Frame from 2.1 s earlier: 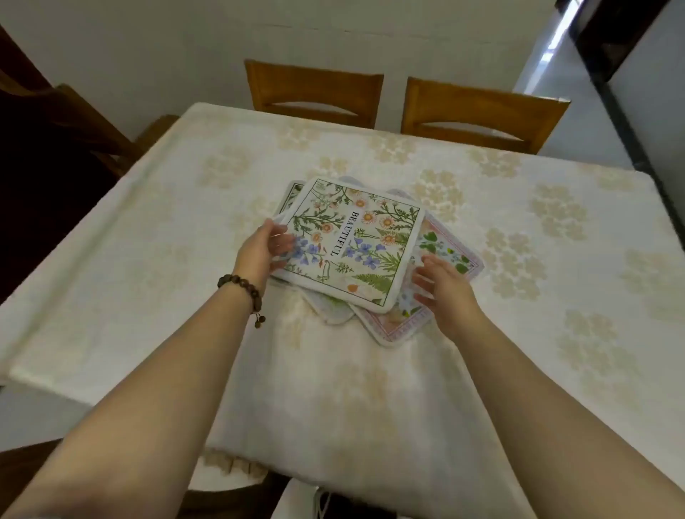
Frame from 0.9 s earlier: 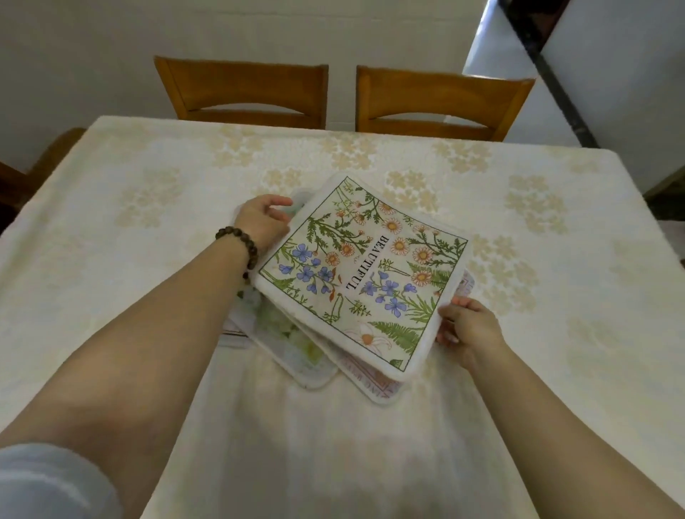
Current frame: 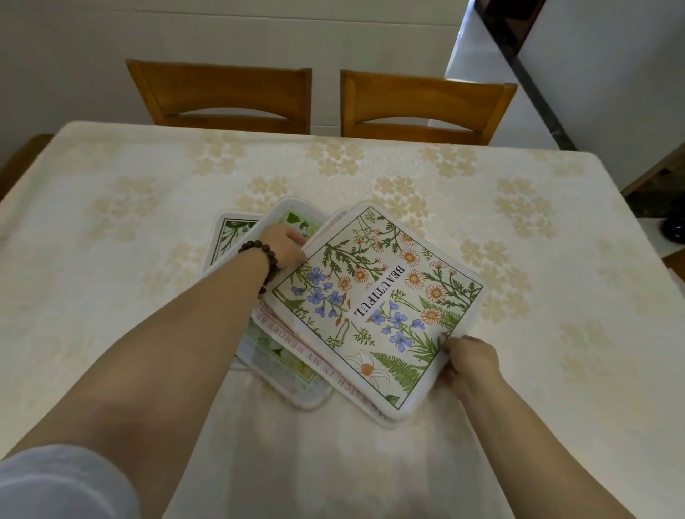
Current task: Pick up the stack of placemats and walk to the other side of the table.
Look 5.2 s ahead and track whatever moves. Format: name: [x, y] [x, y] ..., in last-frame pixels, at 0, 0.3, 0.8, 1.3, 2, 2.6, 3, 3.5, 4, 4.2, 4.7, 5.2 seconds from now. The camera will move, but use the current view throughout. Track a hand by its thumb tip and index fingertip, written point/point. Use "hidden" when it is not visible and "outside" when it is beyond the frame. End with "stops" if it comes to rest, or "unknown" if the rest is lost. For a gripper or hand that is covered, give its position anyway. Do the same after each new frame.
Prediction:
wildflower placemat with BEAUTIFUL in capitals: [376, 301] [364, 294] [301, 291] [298, 289] [276, 277] [274, 277] [268, 277] [302, 351] [277, 484] outside outside [35, 470]
pink-bordered floral placemat: [364, 312] [351, 307] [293, 302] [289, 304] [269, 296] [267, 295] [264, 297] [298, 386] outside outside outside [3, 513]
left hand: [309, 258]/[309, 242] [292, 261]/[295, 241] [225, 259]/[226, 242] [213, 259]/[221, 241] [188, 284]/[187, 267] [199, 274]/[195, 273] [179, 289]/[177, 284] [178, 363]/[182, 358] outside outside outside outside
right hand: [435, 341]/[440, 337] [432, 331]/[430, 327] [370, 329]/[372, 310] [368, 315]/[366, 301] [354, 279]/[346, 268] [346, 283]/[350, 274] [356, 274]/[359, 263] [421, 346]/[425, 331] [426, 444]/[428, 432] [409, 491]/[406, 473] [204, 498]/[202, 488] [162, 465]/[162, 460]

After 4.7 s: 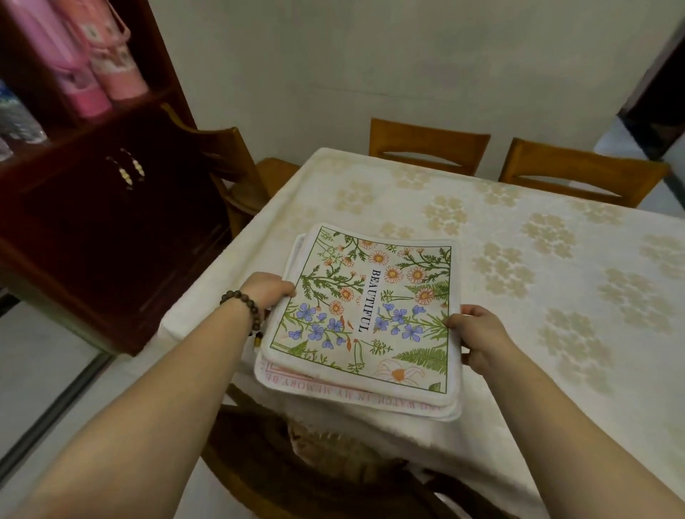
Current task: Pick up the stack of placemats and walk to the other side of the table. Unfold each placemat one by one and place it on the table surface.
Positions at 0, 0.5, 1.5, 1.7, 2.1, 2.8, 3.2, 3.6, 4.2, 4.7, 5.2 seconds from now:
wildflower placemat with BEAUTIFUL in capitals: [367, 306] [340, 296] [349, 299] [354, 285] [363, 244] [372, 251] [472, 329] outside outside outside outside
pink-bordered floral placemat: [362, 322] [333, 308] [342, 312] [343, 299] [349, 260] [367, 270] [461, 350] outside outside outside outside
left hand: [296, 293]/[292, 296] [281, 282]/[285, 277] [294, 275]/[302, 268] [302, 255]/[315, 247] [322, 211]/[340, 206] [297, 232]/[309, 225] [385, 280]/[395, 280] [533, 400]/[542, 400] outside [656, 422]/[658, 417] [578, 345]/[585, 335]
right hand: [446, 324]/[450, 314] [404, 315]/[409, 309] [400, 323]/[413, 321] [399, 314]/[412, 316] [416, 291]/[409, 301] [451, 285]/[449, 284] [579, 404]/[577, 399] outside outside outside outside

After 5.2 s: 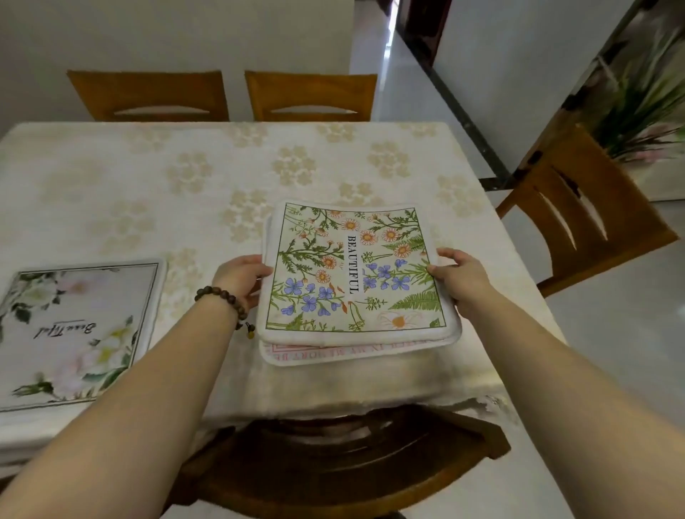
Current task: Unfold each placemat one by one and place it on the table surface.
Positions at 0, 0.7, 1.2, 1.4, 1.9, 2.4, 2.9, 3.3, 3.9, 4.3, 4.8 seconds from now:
wildflower placemat with BEAUTIFUL in capitals: [352, 269] [338, 286] [341, 270] [358, 258] [519, 296] outside outside outside outside outside [617, 120]
pink-bordered floral placemat: [354, 286] [338, 298] [339, 285] [357, 274] [514, 313] outside outside outside outside outside [620, 127]
left hand: [268, 272]/[273, 261] [271, 297]/[271, 285] [264, 281]/[267, 268] [276, 268]/[282, 253] [426, 267]/[435, 254] [602, 325]/[614, 314] outside outside [675, 198]/[676, 194] [650, 160]/[644, 158] [584, 127]/[581, 125]
right hand: [427, 269]/[430, 255] [399, 285]/[399, 278] [405, 263]/[407, 258] [426, 256]/[431, 250] [609, 333]/[622, 330] outside outside outside outside outside [643, 114]/[646, 108]

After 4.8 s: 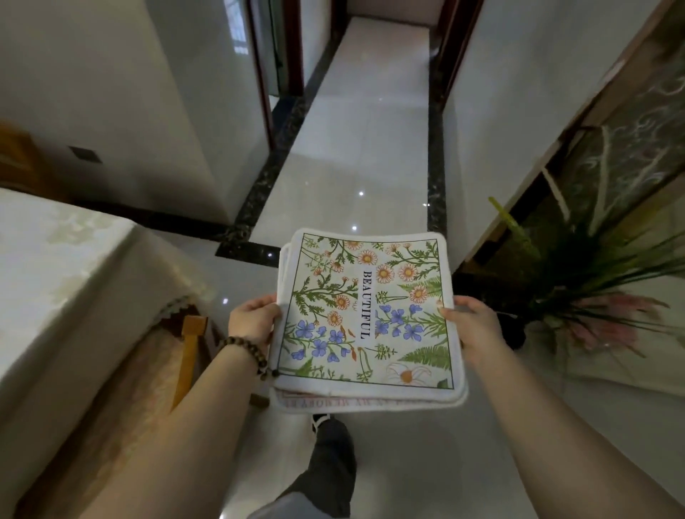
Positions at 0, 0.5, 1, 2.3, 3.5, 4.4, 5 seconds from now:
wildflower placemat with BEAUTIFUL in capitals: [366, 310] [294, 194] [227, 138] outside outside outside outside
pink-bordered floral placemat: [365, 325] [300, 216] [237, 162] outside outside outside outside
left hand: [283, 307]/[283, 301] [224, 210]/[223, 204] [174, 166]/[169, 158] outside outside outside outside
right hand: [439, 311]/[445, 301] [350, 182]/[353, 175] [269, 120]/[268, 114] outside outside outside outside

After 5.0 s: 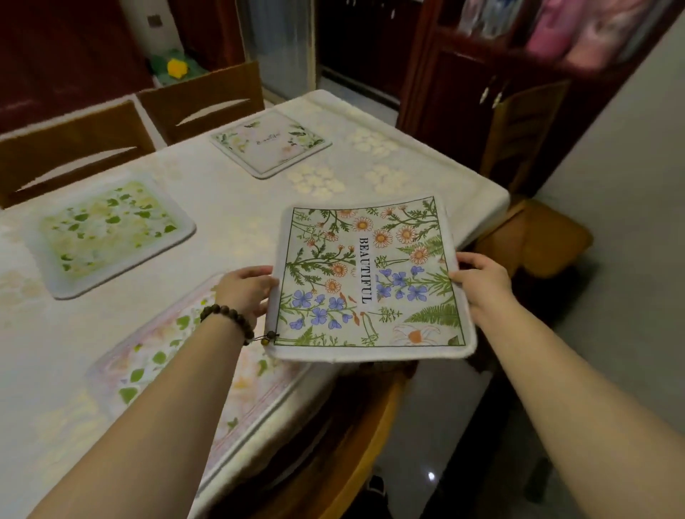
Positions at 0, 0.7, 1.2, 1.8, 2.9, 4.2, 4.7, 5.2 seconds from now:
wildflower placemat with BEAUTIFUL in capitals: [365, 275] [495, 252] [478, 208] [399, 192] [387, 211] [388, 202] [375, 195] [367, 204]
left hand: [275, 283]/[275, 272] [416, 243]/[415, 237] [412, 218]/[410, 212] [350, 220]/[346, 214] [360, 240]/[355, 236] [376, 248]/[382, 246] [370, 230]/[381, 232] [319, 211]/[314, 222]
right hand: [448, 275]/[450, 258] [568, 266]/[573, 249] [536, 202]/[538, 186] [437, 173]/[433, 161] [425, 184]/[417, 182] [429, 197]/[428, 205] [422, 187]/[416, 188] [422, 193]/[423, 193]

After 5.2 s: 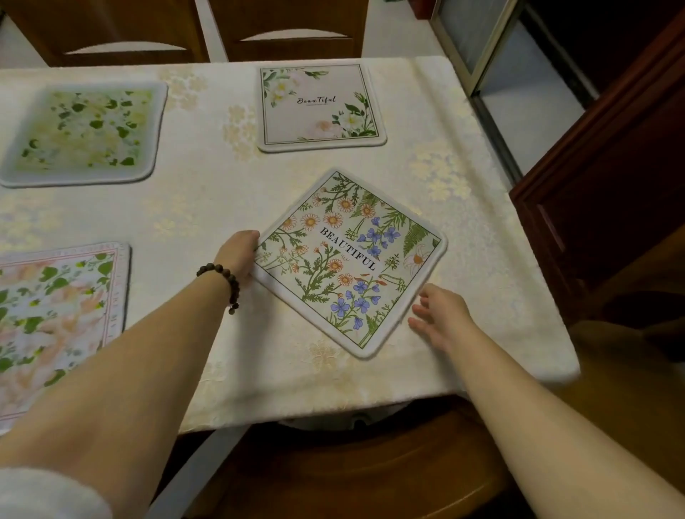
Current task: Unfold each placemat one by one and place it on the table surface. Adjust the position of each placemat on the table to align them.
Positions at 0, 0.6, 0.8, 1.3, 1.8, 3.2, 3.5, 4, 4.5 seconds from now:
wildflower placemat with BEAUTIFUL in capitals: [348, 254] [350, 271] [350, 284] [351, 292] [225, 328] stops
left hand: [256, 236]/[257, 242] [259, 297]/[266, 304] [258, 320]/[269, 325] [262, 317]/[267, 311] [261, 326]/[269, 323] outside outside outside outside
right hand: [419, 290]/[417, 292] [433, 285]/[429, 284] [432, 283]/[424, 284] [435, 295]/[433, 294] [445, 296]/[438, 297] outside outside outside [76, 302]/[80, 293]

